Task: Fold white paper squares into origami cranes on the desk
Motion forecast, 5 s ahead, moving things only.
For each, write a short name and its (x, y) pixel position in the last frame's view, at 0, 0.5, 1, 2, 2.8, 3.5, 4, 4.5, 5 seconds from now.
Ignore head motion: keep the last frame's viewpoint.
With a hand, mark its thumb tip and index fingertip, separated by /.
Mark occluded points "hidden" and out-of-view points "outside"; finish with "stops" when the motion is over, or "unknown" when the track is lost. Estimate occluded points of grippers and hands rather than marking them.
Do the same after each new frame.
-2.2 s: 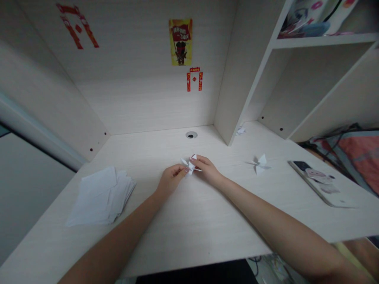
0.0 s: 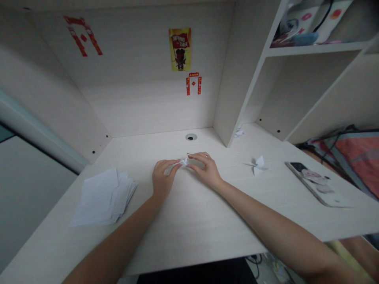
white origami crane: (184, 162) (185, 163) (223, 135) (253, 160) stops
white paper square: (97, 196) (97, 196) (97, 196) (97, 196) (97, 196) (98, 195) (100, 181) (178, 159) (172, 161)
left hand: (180, 165)/(180, 162) (181, 167)/(181, 164) (186, 168)/(183, 159) (188, 170)/(188, 168) (159, 172)/(157, 165) (109, 199)/(105, 192) (99, 181)/(102, 179) (173, 170)/(179, 164) (163, 160)/(173, 158)
right hand: (188, 165)/(187, 157) (189, 163)/(188, 163) (224, 136)/(223, 141) (278, 166)/(283, 159) (186, 170)/(184, 166) (186, 171)/(183, 166) (185, 171)/(182, 166) (191, 159)/(187, 151) (186, 172)/(180, 173)

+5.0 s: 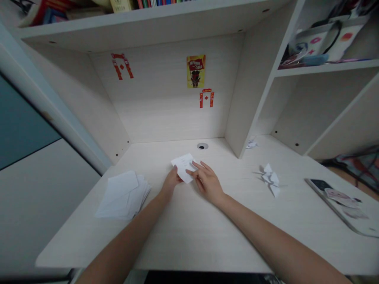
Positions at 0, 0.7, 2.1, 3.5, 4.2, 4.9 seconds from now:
white paper square: (185, 167) (183, 170) (189, 178) (188, 178) (189, 174) (189, 174)
left hand: (177, 166)/(186, 165) (193, 182)/(188, 164) (189, 175)/(189, 171) (188, 174)/(187, 169) (186, 172)/(187, 174) (186, 172)/(186, 174)
right hand: (197, 178)/(192, 179) (193, 179)/(192, 180) (195, 175)/(192, 168) (193, 177)/(192, 172) (197, 170)/(198, 173) (202, 167)/(201, 173)

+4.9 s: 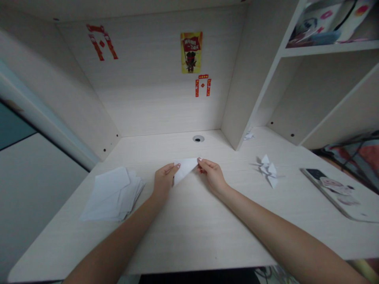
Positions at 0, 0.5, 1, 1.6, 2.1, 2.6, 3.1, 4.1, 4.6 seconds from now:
left hand: (182, 166)/(182, 168) (182, 166)/(182, 168) (181, 167)/(182, 168) (181, 167)/(181, 171) (180, 166)/(182, 167) (182, 166)/(183, 168) (182, 167)/(182, 172) (191, 173)/(190, 175) (190, 174)/(190, 173)
right hand: (198, 160)/(197, 167) (199, 160)/(198, 161) (199, 160)/(199, 162) (200, 158)/(201, 163) (198, 159)/(198, 166) (192, 164)/(195, 173) (188, 170)/(193, 179) (198, 160)/(197, 167) (200, 157)/(199, 164)

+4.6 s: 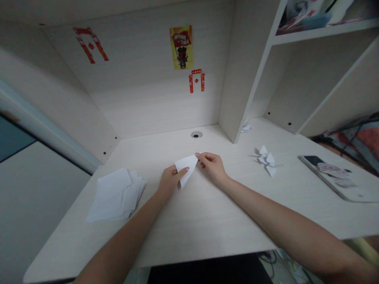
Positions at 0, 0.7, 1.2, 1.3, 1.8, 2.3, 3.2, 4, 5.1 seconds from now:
white paper square: (187, 167) (185, 164) (183, 166) (183, 166) (183, 166) (183, 165) (180, 164) (174, 162) (176, 162)
left hand: (189, 170)/(189, 169) (187, 166)/(187, 167) (185, 166)/(186, 167) (185, 166)/(185, 168) (185, 166)/(186, 168) (185, 166)/(185, 168) (182, 164)/(182, 168) (175, 161)/(175, 167) (175, 161)/(177, 163)
right hand: (198, 153)/(198, 159) (190, 163)/(190, 169) (188, 166)/(190, 173) (188, 166)/(190, 174) (188, 168)/(194, 177) (187, 167)/(193, 175) (185, 170)/(199, 178) (187, 168)/(193, 176) (185, 175)/(186, 155)

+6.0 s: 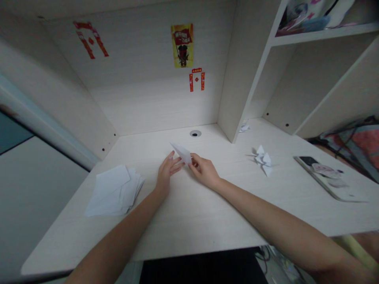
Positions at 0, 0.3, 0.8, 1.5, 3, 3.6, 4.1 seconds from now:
white paper square: (182, 154) (186, 158) (184, 161) (180, 160) (185, 165) stops
left hand: (173, 157)/(175, 152) (183, 162)/(184, 154) (175, 160)/(179, 158) (169, 156)/(173, 159) (183, 162)/(183, 167) (181, 162)/(181, 170) (181, 162)/(180, 171)
right hand: (190, 165)/(186, 155) (189, 166)/(190, 148) (188, 166)/(190, 152) (197, 167)/(185, 159) (190, 160)/(190, 158) stops

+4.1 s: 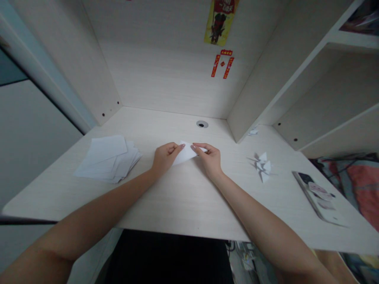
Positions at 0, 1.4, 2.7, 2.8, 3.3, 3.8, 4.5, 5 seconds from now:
left hand: (184, 146)/(180, 156) (186, 149)/(183, 155) (183, 145)/(173, 154) stops
right hand: (193, 147)/(193, 145) (192, 149)/(193, 142) (198, 143)/(198, 151) (199, 142)/(198, 151) (209, 139)/(204, 143) (187, 152)/(189, 160) (186, 154)/(190, 157) (188, 151)/(190, 156)

